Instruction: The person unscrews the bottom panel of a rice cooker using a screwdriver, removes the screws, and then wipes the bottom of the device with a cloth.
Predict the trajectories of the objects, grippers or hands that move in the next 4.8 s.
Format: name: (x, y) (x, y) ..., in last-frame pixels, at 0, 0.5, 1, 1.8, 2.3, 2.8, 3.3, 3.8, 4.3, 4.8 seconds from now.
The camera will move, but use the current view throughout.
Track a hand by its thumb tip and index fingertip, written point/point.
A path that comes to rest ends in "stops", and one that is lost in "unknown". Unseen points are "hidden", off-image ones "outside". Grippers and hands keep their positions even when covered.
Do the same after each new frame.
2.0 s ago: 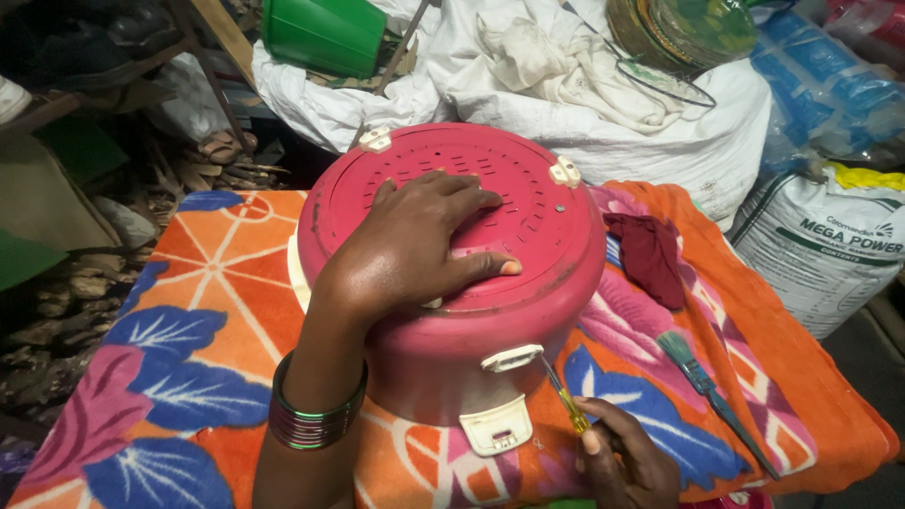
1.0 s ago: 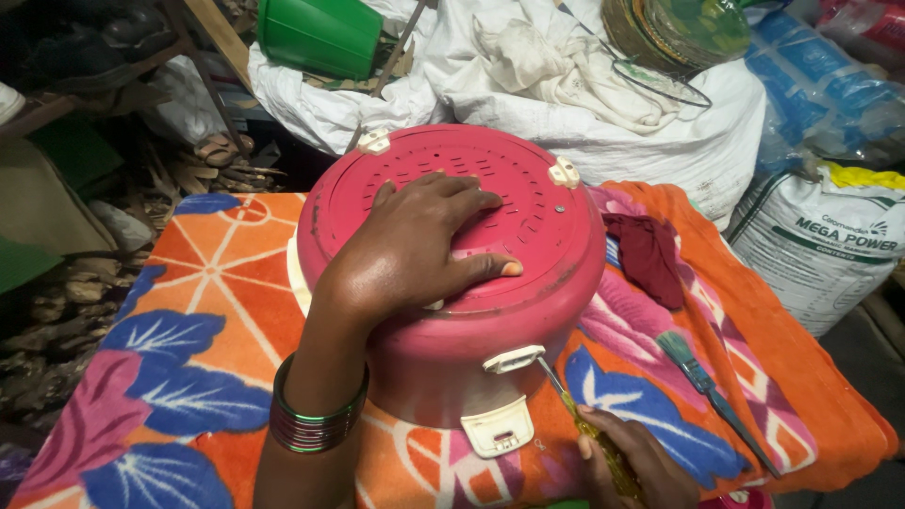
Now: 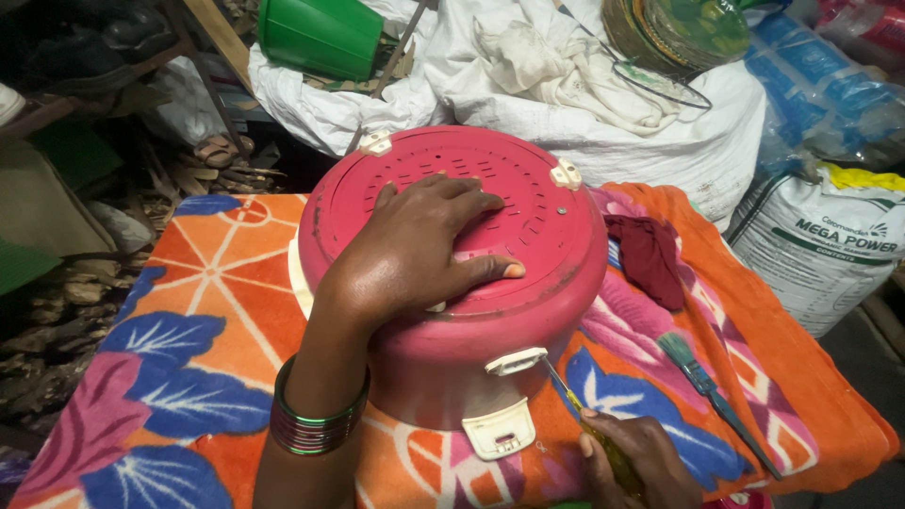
yellow-handled screwdriver: (581, 411) (578, 411) (580, 408) (580, 404) (575, 396) (579, 389) (582, 395) (588, 394) (587, 385) (542, 421)
right hand: (585, 435)/(595, 415) (597, 440)/(590, 411) (586, 432)/(590, 399) (583, 427)/(587, 394) (585, 415)/(588, 386) (590, 409)/(592, 379) (599, 422)/(588, 385) (601, 413)/(591, 379) (600, 410)/(599, 385) (553, 443)/(559, 414)

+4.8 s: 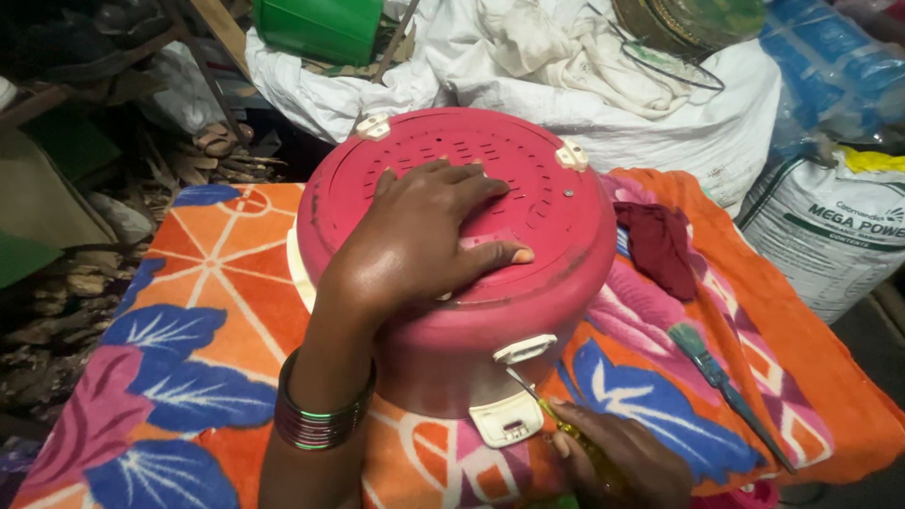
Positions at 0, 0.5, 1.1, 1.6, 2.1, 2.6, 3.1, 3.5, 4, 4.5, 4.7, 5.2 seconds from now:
yellow-handled screwdriver: (554, 416) (545, 412) (542, 403) (546, 398) (625, 390) (614, 396) (625, 402) stops
maroon cloth: (659, 245) (659, 245) (659, 245) (659, 245) (659, 245) (659, 245) (631, 220) (668, 220) (601, 194) (568, 137) (559, 135) (570, 152)
right hand: (562, 435)/(569, 406) (549, 428)/(558, 400) (551, 424)/(559, 403) (569, 438)/(567, 407) (617, 400)/(623, 372) (633, 375)/(632, 360) (630, 250)/(635, 221) (669, 217)/(676, 200) (619, 199)/(606, 196) (559, 124)/(545, 120) (531, 119)/(515, 114) (581, 141)/(565, 135)

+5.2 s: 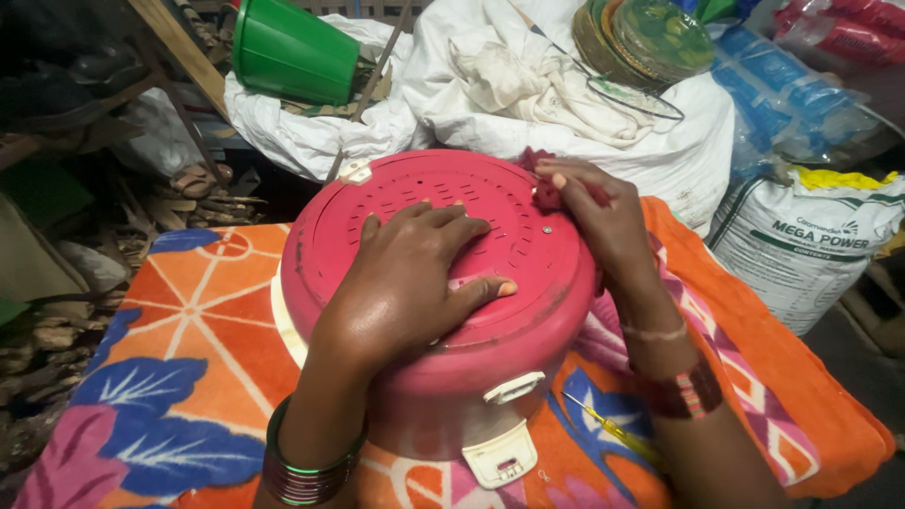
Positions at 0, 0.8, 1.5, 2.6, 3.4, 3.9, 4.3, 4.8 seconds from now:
maroon cloth: (547, 188) (497, 312) (579, 205) (563, 210) hidden hidden (563, 184) (611, 203)
left hand: (503, 288)/(478, 224) (485, 255)/(483, 236) (495, 270)/(480, 229) stops
right hand: (557, 177)/(542, 171) (451, 385)/(443, 356) (578, 232)/(548, 215) (561, 241)/(552, 220) (557, 231)/(558, 219) (556, 233)/(553, 219) (549, 236)/(554, 224) (611, 252)/(619, 241)

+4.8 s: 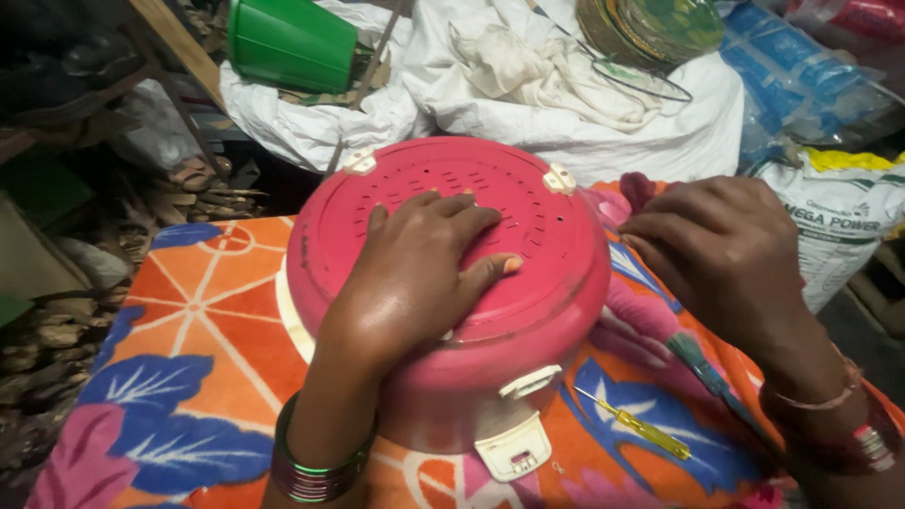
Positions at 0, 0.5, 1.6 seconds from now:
maroon cloth: (636, 191) (683, 269) (729, 274)
right hand: (628, 241)/(636, 230) (688, 285)/(685, 279) (723, 297)/(721, 298)

